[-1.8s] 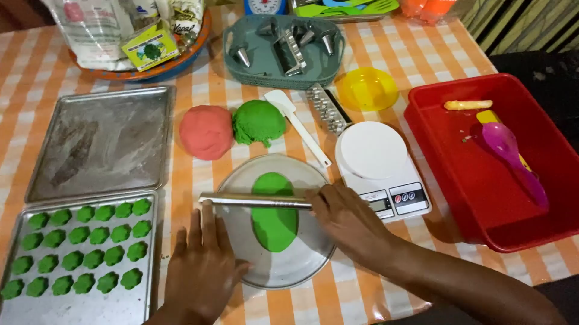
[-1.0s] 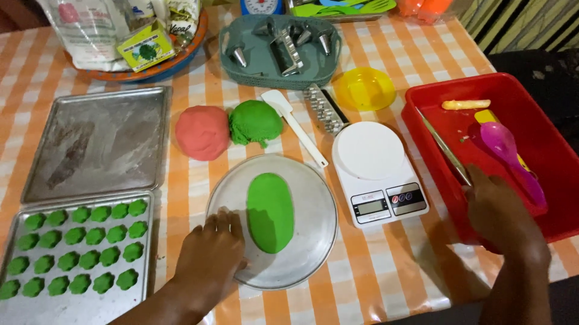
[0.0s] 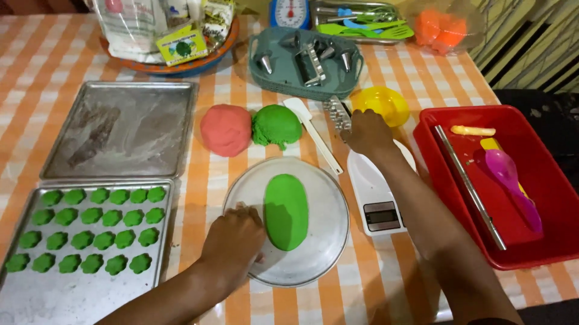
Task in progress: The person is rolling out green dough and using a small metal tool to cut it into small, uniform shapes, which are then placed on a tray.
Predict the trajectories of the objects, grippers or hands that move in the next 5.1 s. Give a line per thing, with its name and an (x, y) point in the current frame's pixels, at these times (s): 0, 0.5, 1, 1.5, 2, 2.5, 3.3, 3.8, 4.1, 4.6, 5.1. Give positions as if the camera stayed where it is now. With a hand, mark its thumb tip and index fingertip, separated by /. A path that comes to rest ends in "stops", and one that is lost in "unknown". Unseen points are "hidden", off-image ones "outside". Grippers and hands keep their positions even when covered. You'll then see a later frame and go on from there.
metal multi-shape cutter with black handle: (340, 117) (324, 126) (288, 184) (287, 194) (282, 207) (283, 207) (283, 208) stops
left hand: (257, 265)/(244, 214) (260, 263)/(245, 215) (294, 224)/(257, 141) (294, 220)/(275, 152) (276, 235)/(274, 170) (268, 234)/(279, 175) (270, 236)/(280, 175) (275, 237)/(278, 177) (274, 249)/(278, 162) (285, 256)/(275, 168) (283, 248)/(290, 195)
right hand: (339, 132)/(354, 126) (330, 142)/(337, 129) (301, 206)/(298, 176) (295, 224)/(295, 168) (279, 233)/(290, 173) (284, 233)/(290, 176) (282, 234)/(286, 183) (286, 235)/(288, 184) (282, 233)/(286, 185) (296, 200)/(296, 171) (233, 183)/(241, 129)

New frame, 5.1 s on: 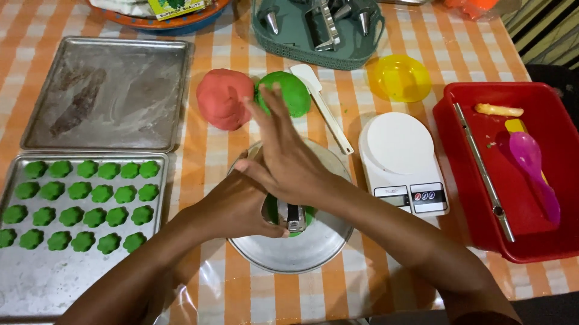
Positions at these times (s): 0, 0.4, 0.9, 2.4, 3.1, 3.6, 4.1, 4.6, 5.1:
left hand: (289, 234)/(299, 177) (269, 247)/(268, 158) (270, 240)/(267, 170) (270, 241)/(266, 173) (265, 241)/(261, 178) stops
right hand: (237, 164)/(246, 100) (225, 177)/(231, 118) (226, 175)/(234, 122) (232, 170)/(234, 127) (240, 164)/(242, 126) (242, 164)/(242, 129) (241, 163)/(242, 132) (244, 161)/(241, 135) (243, 162)/(235, 138)

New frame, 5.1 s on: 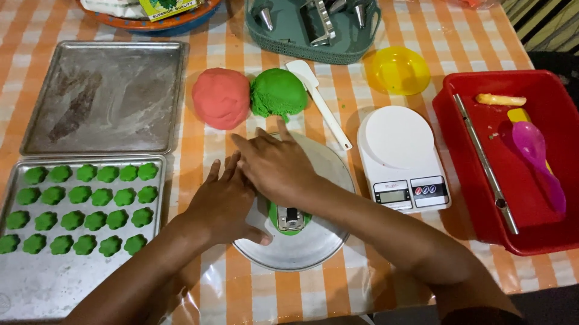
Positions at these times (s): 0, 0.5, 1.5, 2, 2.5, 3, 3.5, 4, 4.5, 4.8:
right hand: (241, 162)/(233, 138) (239, 164)/(233, 138) (237, 165)/(236, 139) (218, 175)/(225, 136) (217, 193)/(219, 153) (218, 187)/(218, 152) (218, 186)/(219, 153) (219, 186)/(222, 155) stops

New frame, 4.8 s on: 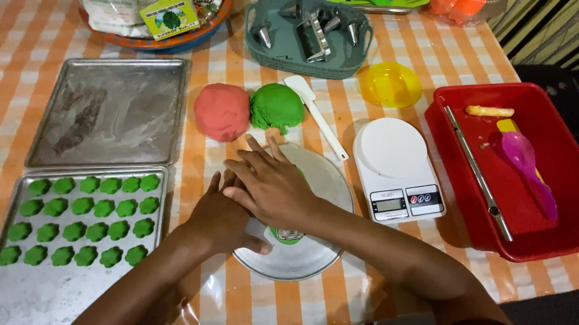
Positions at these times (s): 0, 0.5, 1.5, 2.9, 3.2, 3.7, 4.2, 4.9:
small piece of green dough: (289, 206) (289, 206) (289, 206) (289, 206) (289, 206) (298, 207) (301, 207) (309, 201)
left hand: (273, 249)/(265, 189) (273, 251)/(265, 192) (273, 250)/(266, 190) (271, 248)/(267, 193) (279, 253)/(273, 166) (300, 240)/(296, 174) (301, 234)/(296, 175) (303, 235)/(296, 176)
right hand: (222, 194)/(227, 163) (225, 191)/(227, 163) (227, 192)/(231, 167) (230, 184)/(224, 166) (301, 164)/(298, 162) (303, 177)/(304, 180) (298, 177)/(302, 169) (322, 193)/(310, 180)

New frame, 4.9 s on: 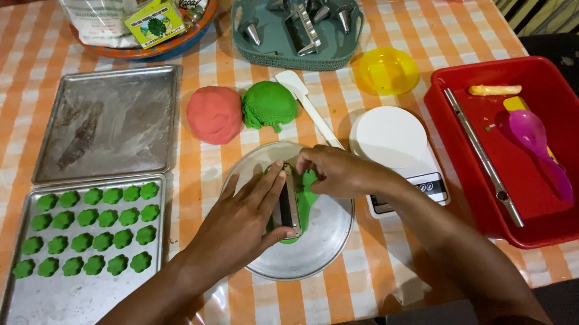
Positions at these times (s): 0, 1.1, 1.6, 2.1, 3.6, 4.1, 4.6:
small piece of green dough: (303, 199) (302, 247) (263, 208) (241, 198) (246, 174) (242, 169) (289, 176)
left hand: (296, 234)/(285, 175) (286, 232)/(284, 174) (267, 231)/(274, 197) (215, 183)/(235, 176) (235, 176)/(232, 166) (249, 171)/(240, 172) (281, 194)/(287, 169)
right hand: (315, 189)/(302, 177) (313, 267)/(299, 268) (279, 207)/(253, 198) (283, 225)/(270, 197) (280, 223)/(268, 202) (283, 184)/(279, 137) (287, 187)/(261, 151)

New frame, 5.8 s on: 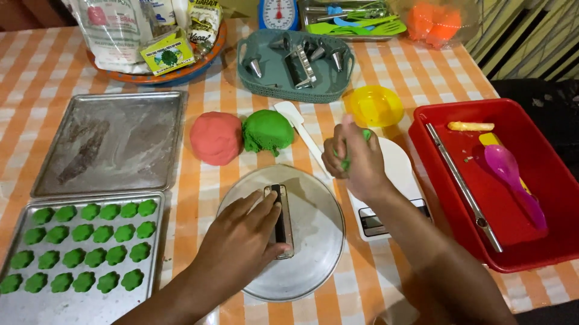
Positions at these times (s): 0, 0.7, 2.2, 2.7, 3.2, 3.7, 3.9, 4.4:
metal multi-shape cutter with black handle: (280, 221) (279, 221) (279, 220) (278, 220) (278, 221) (278, 226) (281, 228) (295, 212)
small piece of green dough: (353, 150) (320, 133) (311, 154) stops
left hand: (288, 252)/(277, 207) (289, 254)/(277, 208) (264, 281)/(257, 203) (259, 281)/(254, 210) (259, 282)/(254, 209) (258, 282)/(251, 209) stops
right hand: (348, 117)/(344, 156) (317, 140)/(323, 124) (280, 193)/(272, 175) (265, 226)/(267, 179) (265, 233)/(265, 184) (269, 246)/(263, 193) (276, 249)/(266, 196) (292, 211)/(279, 184)

